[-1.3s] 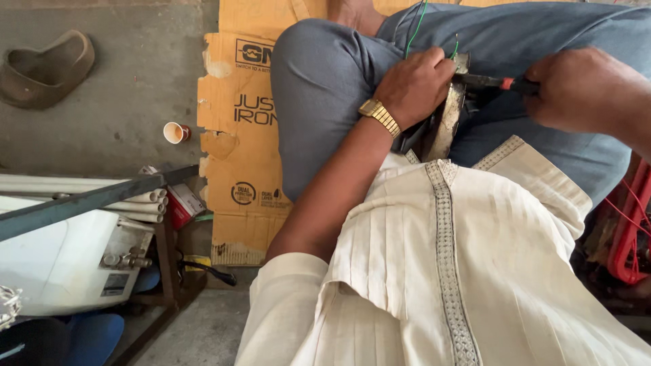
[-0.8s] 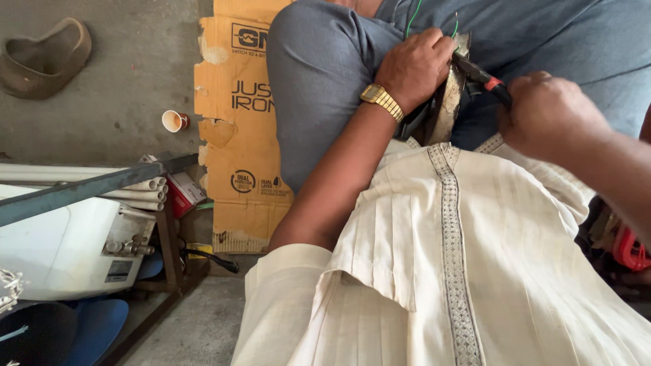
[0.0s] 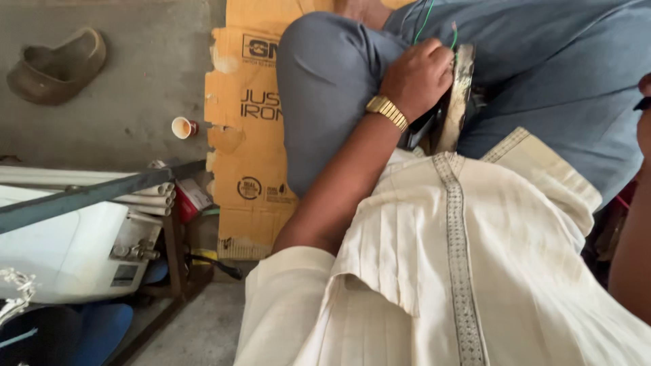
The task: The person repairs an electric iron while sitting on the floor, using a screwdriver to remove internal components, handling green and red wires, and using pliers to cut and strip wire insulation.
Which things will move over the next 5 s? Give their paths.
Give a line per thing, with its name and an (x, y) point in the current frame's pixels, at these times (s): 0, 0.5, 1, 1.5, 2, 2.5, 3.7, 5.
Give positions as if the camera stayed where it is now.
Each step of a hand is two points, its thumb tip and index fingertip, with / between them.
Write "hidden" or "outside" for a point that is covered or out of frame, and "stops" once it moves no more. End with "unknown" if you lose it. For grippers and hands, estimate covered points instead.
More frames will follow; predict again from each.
red and black handled pliers: (509, 76) (519, 67) (505, 82) (502, 72) (506, 44) (499, 68) (504, 53) (496, 60)
left hand: (447, 62)/(444, 58) (449, 60)/(445, 56) (453, 62)/(451, 55) (440, 52)/(445, 51) stops
right hand: (595, 103)/(592, 83) (551, 105)/(553, 81) (535, 110)/(520, 112) (528, 101)/(529, 82) (535, 89)/(530, 66) (522, 106)/(519, 84) (546, 68)/(544, 59) (534, 90)/(524, 63)

